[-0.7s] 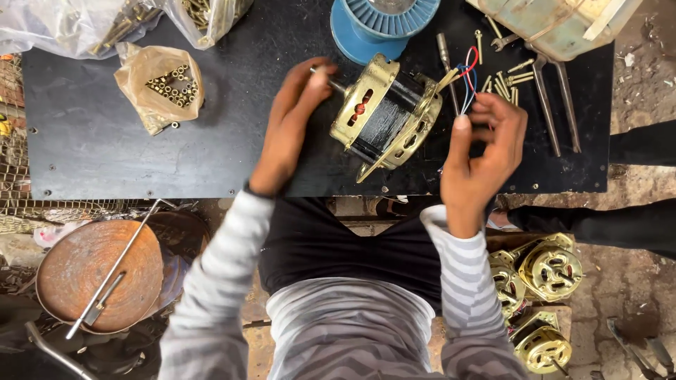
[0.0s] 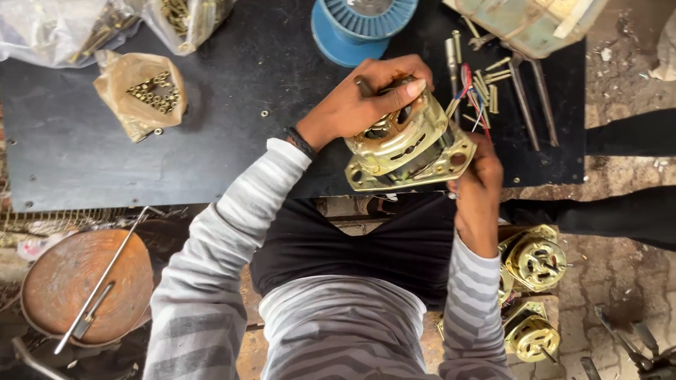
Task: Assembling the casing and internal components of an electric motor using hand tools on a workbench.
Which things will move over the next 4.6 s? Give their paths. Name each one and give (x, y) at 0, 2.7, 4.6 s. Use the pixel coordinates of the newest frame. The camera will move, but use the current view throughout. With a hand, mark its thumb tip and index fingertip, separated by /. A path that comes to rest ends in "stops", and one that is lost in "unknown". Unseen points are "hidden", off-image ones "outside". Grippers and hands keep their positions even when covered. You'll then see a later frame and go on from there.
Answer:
brass-cased electric motor: (407, 137) (299, 20) (397, 55)
T-handle socket wrench: (454, 84) (484, 120) hidden
left hand: (421, 95)/(424, 93) outside outside
right hand: (457, 152)/(456, 139) (427, 187)/(427, 170) unknown

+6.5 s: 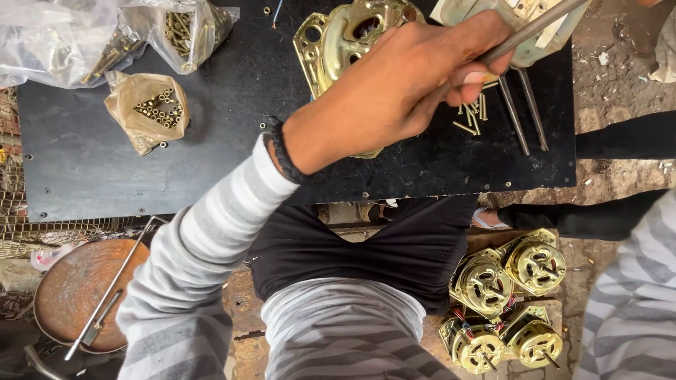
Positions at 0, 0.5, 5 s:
T-handle socket wrench: (518, 38) (499, 64) (536, 58)
long metal pincers: (523, 106) (523, 106) (655, 65)
left hand: (478, 72)/(491, 64) (457, 92)/(460, 90) (451, 102)/(450, 108)

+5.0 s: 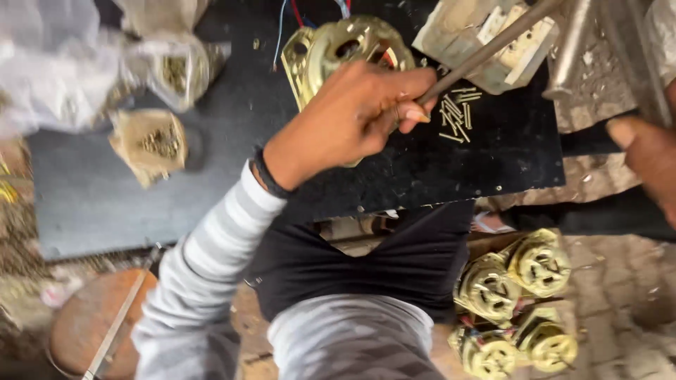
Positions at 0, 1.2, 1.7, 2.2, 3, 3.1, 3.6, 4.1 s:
brass-cased electric motor: (346, 65) (346, 65) (346, 65) (346, 65) (346, 65) (346, 65) (346, 65) (349, 82)
T-handle socket wrench: (481, 58) (456, 52) (453, 69) (412, 74) (368, 106) (417, 132) (484, 188) (454, 62)
long metal pincers: (613, 53) (584, 80) hidden hidden (509, 127) (511, 124) (514, 133) (514, 133)
left hand: (413, 105)/(412, 111) (406, 104)/(410, 110) (399, 108)/(409, 115) (398, 91)/(406, 101) (380, 129)/(380, 150) (382, 179)/(410, 184) (365, 170)/(376, 151) (355, 6)/(317, 1)
right hand: (625, 130)/(667, 100) (592, 161)/(605, 159) unknown

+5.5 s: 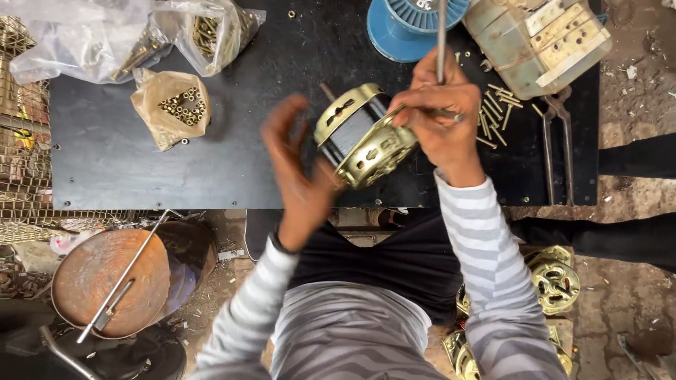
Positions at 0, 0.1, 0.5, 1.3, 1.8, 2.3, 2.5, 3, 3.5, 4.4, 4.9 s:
brass-cased electric motor: (367, 135) (368, 134) (372, 119) (378, 109) (379, 106) (381, 104) (380, 99) (381, 99) (380, 101) (380, 93) (380, 93)
T-handle socket wrench: (441, 47) (445, 48) (433, 207) (424, 192) (429, 189) (444, 189) (446, 182) (445, 190) stops
small open-end spanner: (482, 57) (482, 57) (482, 57) (482, 57) (482, 57) (482, 57) (482, 57) (482, 57) (478, 68) (466, 106) (293, 130)
left hand: (303, 126)/(284, 100) (389, 204)/(313, 122) (399, 158)/(332, 128) (404, 145)/(341, 120) (404, 144)/(344, 119) (405, 140)/(346, 116) (404, 138)/(345, 112) (406, 136)/(344, 108) (403, 137)/(333, 105) (399, 156)/(396, 107) (317, 122)/(319, 116)
right hand: (395, 111)/(398, 101) (391, 118)/(393, 102) (478, 257)/(479, 229) (484, 223)/(473, 207) (539, 227)/(546, 182) (552, 231)/(498, 227) (555, 199)/(485, 209) (507, 100)/(493, 79) (487, 66)/(490, 58) (506, 52)/(513, 48) (566, 259)/(545, 209)

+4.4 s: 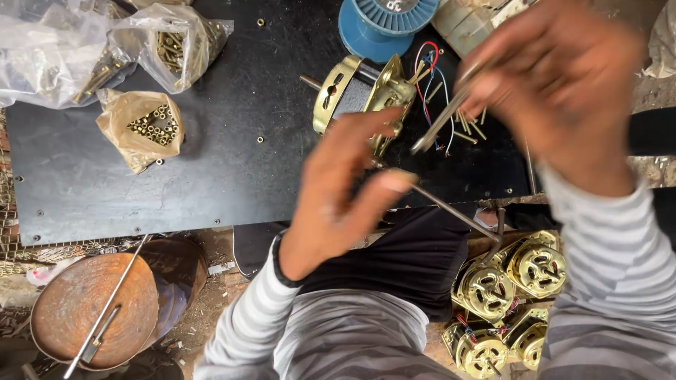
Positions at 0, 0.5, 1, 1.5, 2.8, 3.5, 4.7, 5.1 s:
brass-cased electric motor: (362, 100) (362, 100) (367, 109) (367, 108) (366, 105) (363, 109) (370, 110) (390, 122)
small open-end spanner: (446, 114) (276, 144) (305, 151) (303, 148) (300, 159) (300, 161) (313, 158) (347, 158)
left hand: (386, 165)/(379, 118) (300, 134)/(302, 128) (331, 142)/(325, 124) (363, 158)/(330, 136) (364, 162)/(330, 134) (363, 160)/(334, 147) (368, 162)/(337, 152) (377, 175)/(355, 157)
right hand: (479, 60)/(486, 57) (550, 251)/(527, 205) (501, 244)/(493, 224) (539, 236)/(536, 207) (514, 249)/(524, 233) (542, 262)/(558, 247) (510, 236)/(516, 213) (513, 251)/(503, 241)

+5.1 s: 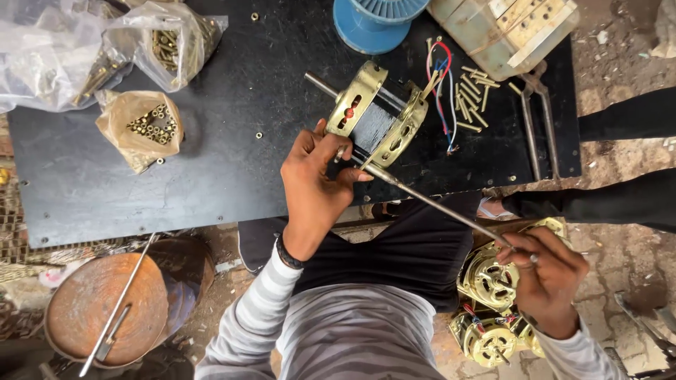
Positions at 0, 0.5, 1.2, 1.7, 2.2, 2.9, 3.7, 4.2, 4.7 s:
T-handle socket wrench: (444, 209) (429, 209) (422, 207) (426, 199) (420, 203) (419, 210) (420, 212) (426, 209) (436, 207)
small open-end spanner: (339, 154) (336, 151) (338, 145) (316, 161) (313, 168) (308, 166) (313, 140) (313, 156) (318, 155)
left hand: (372, 171)/(348, 153) (369, 171)/(344, 150) (371, 169)/(349, 145) (367, 160)/(349, 134) (355, 153)/(344, 135) (341, 142)/(337, 134) (346, 128)/(342, 121) (344, 144)/(337, 131) (352, 137)/(347, 134)
right hand: (516, 243)/(505, 233) (502, 228)/(485, 238) (457, 231)/(458, 220) (476, 222)/(490, 190) (462, 236)/(456, 220) (465, 239)/(444, 224) (464, 263)/(455, 241) (476, 253)/(476, 232) (500, 259)/(498, 239)

